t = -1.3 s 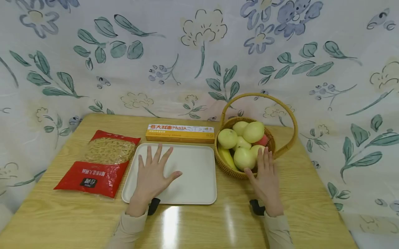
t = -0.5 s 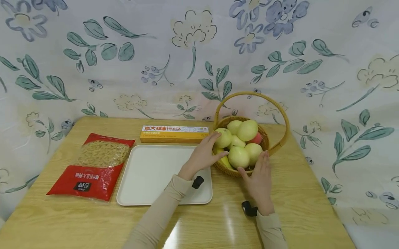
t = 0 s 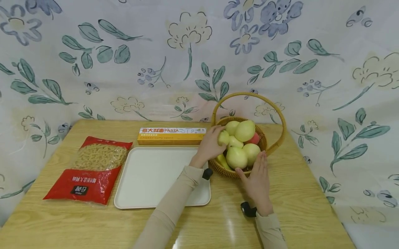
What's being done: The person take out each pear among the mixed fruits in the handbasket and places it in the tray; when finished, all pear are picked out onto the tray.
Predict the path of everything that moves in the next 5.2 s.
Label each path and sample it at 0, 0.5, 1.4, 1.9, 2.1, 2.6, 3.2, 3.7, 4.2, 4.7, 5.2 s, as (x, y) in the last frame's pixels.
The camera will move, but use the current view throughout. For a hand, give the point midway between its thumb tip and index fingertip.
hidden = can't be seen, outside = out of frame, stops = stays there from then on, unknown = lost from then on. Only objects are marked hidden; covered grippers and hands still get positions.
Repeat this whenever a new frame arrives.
yellow-green pear: (222, 138) (222, 140) (195, 147) (198, 151) stops
yellow-green pear: (237, 158) (237, 158) (237, 158) (237, 158) (237, 158) (237, 158) (237, 158) (237, 158) (237, 159) (235, 154) (210, 138)
left hand: (221, 136) (222, 138) (196, 146) (199, 148) (198, 146) (209, 134) (233, 139) (238, 148) (240, 154) (238, 149) (209, 133)

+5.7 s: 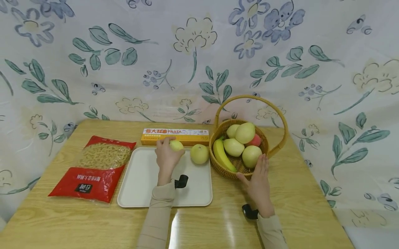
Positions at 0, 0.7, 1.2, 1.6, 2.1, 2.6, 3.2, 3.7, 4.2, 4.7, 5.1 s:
yellow-green pear: (245, 133) (245, 133) (245, 133) (245, 133) (251, 133) (250, 134) (234, 141) (173, 134) (157, 145) (159, 150) (160, 152)
left hand: (175, 145) (186, 134) (230, 129) (238, 130) (249, 131) (249, 134) (233, 137) (171, 132) (153, 142) (154, 146) (156, 146)

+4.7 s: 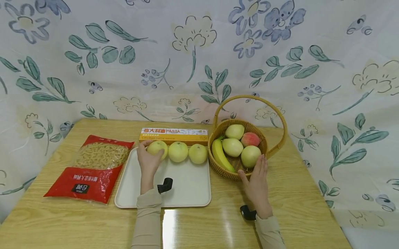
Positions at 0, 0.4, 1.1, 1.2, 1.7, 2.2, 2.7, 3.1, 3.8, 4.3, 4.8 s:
yellow-green pear: (233, 147) (233, 147) (233, 147) (233, 147) (233, 147) (233, 147) (233, 147) (233, 147) (233, 146) (230, 149) (202, 145)
left hand: (152, 146) (154, 145) (181, 131) (192, 131) (228, 130) (224, 132) (225, 129) (233, 136) (235, 143) (231, 146) (202, 143)

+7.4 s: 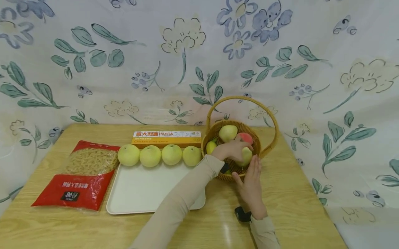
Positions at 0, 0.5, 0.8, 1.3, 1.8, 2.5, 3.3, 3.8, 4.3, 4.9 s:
yellow-green pear: (244, 156) (243, 157) (241, 160) (233, 147) (216, 155) (192, 173) stops
left hand: (243, 156) (241, 159) (236, 157) (228, 145) (213, 154) (190, 171) (188, 169) (192, 150) (211, 138) (222, 135)

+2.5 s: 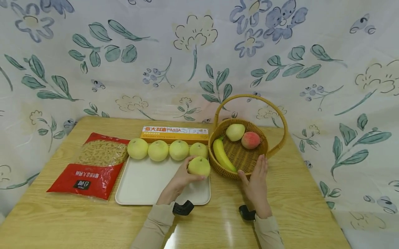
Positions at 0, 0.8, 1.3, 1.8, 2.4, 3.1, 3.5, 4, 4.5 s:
yellow-green pear: (235, 132) (235, 132) (235, 132) (235, 132) (235, 132) (237, 130) (236, 139) (229, 133) (184, 149)
left hand: (197, 167) (195, 165) (200, 147) (219, 135) (229, 133) (238, 129) (237, 139) (229, 132) (184, 147)

